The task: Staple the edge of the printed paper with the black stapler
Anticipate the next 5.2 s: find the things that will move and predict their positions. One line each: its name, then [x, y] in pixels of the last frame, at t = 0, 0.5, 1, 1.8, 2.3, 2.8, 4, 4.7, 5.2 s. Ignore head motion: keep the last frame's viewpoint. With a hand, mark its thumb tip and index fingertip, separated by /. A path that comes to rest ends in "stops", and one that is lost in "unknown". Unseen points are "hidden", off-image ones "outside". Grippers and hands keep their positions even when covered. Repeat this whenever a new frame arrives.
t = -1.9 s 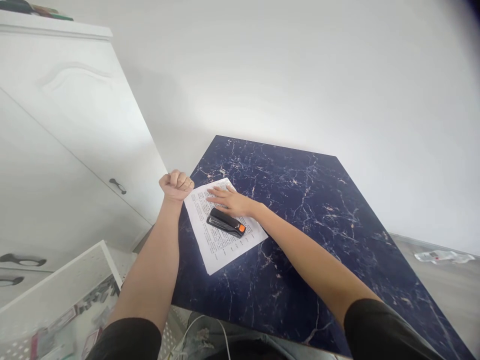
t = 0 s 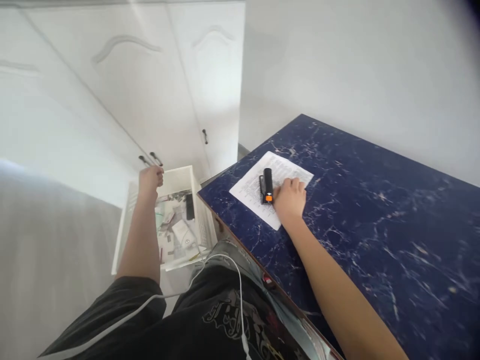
black smartphone: [190, 207] [181, 204] [171, 201] [193, 217] [202, 215] [204, 211] [209, 210] [205, 213] [210, 212]
right hand: [280, 188]/[282, 186] [278, 189]/[282, 188] [276, 187]/[274, 187] [218, 229]/[214, 214] [218, 231]/[216, 212] unknown

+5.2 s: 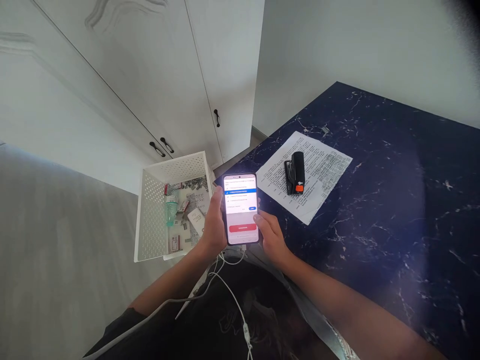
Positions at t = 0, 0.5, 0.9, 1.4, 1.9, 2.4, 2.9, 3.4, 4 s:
black smartphone: [241, 209] [244, 210] [244, 210] [244, 210] [243, 210] [243, 210] [241, 209] [237, 209] [228, 212]
left hand: [219, 186]/[238, 184] [224, 188]/[242, 185] [224, 188]/[242, 185] [223, 188]/[243, 185] [224, 188]/[243, 185] [223, 187]/[242, 185] [219, 185]/[243, 184] [217, 182]/[243, 183] [210, 180]/[240, 186]
right hand: [253, 214]/[240, 222] [252, 210]/[247, 229] [253, 211]/[245, 225] [258, 210]/[249, 220] [260, 210]/[252, 223] [258, 209]/[250, 223] [259, 211]/[253, 230] [258, 210]/[248, 229] [248, 213]/[243, 228]

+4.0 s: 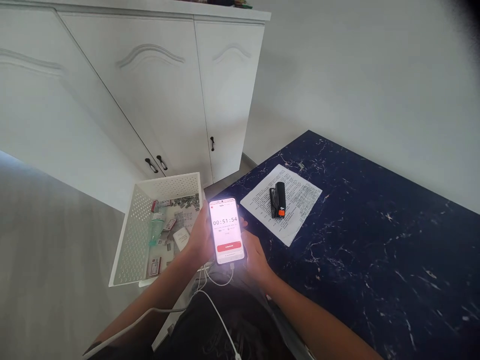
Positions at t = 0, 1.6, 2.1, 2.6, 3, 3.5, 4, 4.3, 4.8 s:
black stapler with orange button: [278, 200] [278, 200] [278, 200] [280, 194] [312, 222] [344, 257] [350, 248] stops
printed white paper sheets: [283, 203] [283, 203] [283, 203] [279, 196] [307, 221] [331, 252] [329, 242] [324, 241] [324, 241]

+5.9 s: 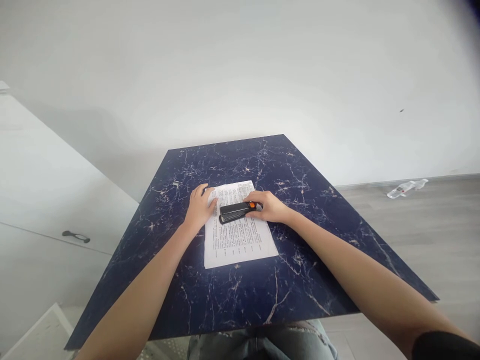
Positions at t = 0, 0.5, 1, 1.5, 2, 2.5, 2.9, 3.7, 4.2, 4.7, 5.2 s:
black stapler with orange button: [238, 211] [236, 207] [235, 208] [235, 207] [232, 201] [242, 196] [236, 209] [232, 207] [235, 209] stops
small silver staple strip: hidden hidden hidden hidden hidden hidden hidden [234, 214] [275, 181] [272, 172] [272, 172]
left hand: [215, 199]/[215, 191] [217, 198]/[220, 196] [193, 182]/[211, 185] [194, 182]/[212, 186] [208, 187]/[223, 192] [210, 189]/[213, 187] [223, 203]/[225, 200] [228, 215]/[228, 215] [180, 194]/[178, 188] [182, 194]/[181, 187] [178, 195]/[181, 190]
right hand: [247, 215]/[244, 207] [249, 202]/[243, 199] [250, 206]/[240, 201] [243, 210]/[240, 199] [245, 209]/[232, 209] [247, 201]/[243, 197] [237, 214]/[239, 205] [247, 213]/[238, 216] [278, 182]/[278, 182] [280, 181]/[279, 173] [277, 181]/[274, 175]

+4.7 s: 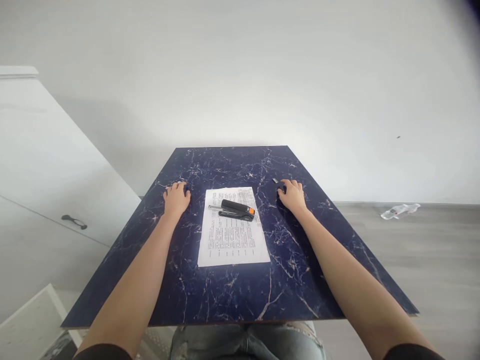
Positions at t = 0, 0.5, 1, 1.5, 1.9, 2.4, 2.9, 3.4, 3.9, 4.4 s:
small silver staple strip: hidden [186, 179] [186, 179] [198, 187] [210, 195] [216, 201] [217, 207] hidden hidden hidden
left hand: [187, 191]/[185, 184] [183, 191]/[186, 187] [186, 189]/[188, 181] [189, 195]/[195, 192] [207, 196]/[213, 196] [215, 206]/[219, 203] [218, 209]/[221, 207] [214, 211]/[218, 203] [217, 214]/[223, 210] [213, 204]/[208, 200]
right hand: [280, 189]/[281, 182] [277, 188]/[275, 183] [276, 188]/[276, 185] [276, 189]/[276, 186] [276, 189]/[277, 186] [277, 190]/[277, 186] [277, 190]/[277, 185] [266, 188]/[263, 186] [236, 219]/[231, 213] [242, 209]/[240, 201]

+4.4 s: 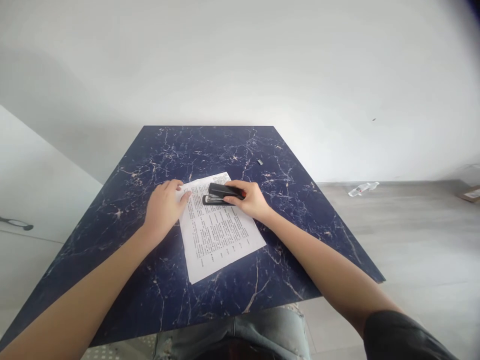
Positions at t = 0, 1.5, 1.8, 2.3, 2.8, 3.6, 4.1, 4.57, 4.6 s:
black stapler with orange button: [224, 194] [243, 196] [241, 199] [241, 202] [241, 202] [238, 201] [250, 190] [207, 215] [207, 214]
printed white paper sheets: [219, 225] [198, 209] [195, 204] [191, 201] [191, 204] [201, 212] [206, 219] [216, 223] [215, 224]
left hand: [192, 193]/[185, 189] [182, 182]/[174, 182] [180, 181]/[173, 180] [177, 181]/[171, 178] [178, 181]/[172, 179] [178, 184]/[174, 182] [185, 194]/[174, 176] [190, 192]/[187, 182] [188, 191]/[186, 182]
right hand: [226, 198]/[223, 189] [238, 197]/[237, 198] [238, 186]/[246, 203] [241, 188]/[236, 200] [241, 189]/[240, 203] [239, 187]/[244, 200] [249, 195]/[253, 192] [212, 223]/[204, 214] [214, 223]/[205, 213]

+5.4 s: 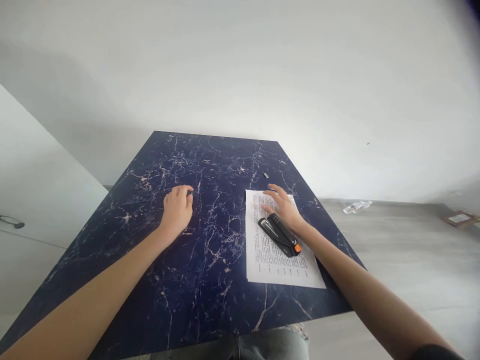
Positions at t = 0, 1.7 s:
black stapler with orange button: [280, 235] [180, 219]
printed white paper sheets: [279, 238] [180, 226]
right hand: [264, 204]/[265, 193] [171, 198]/[167, 189]

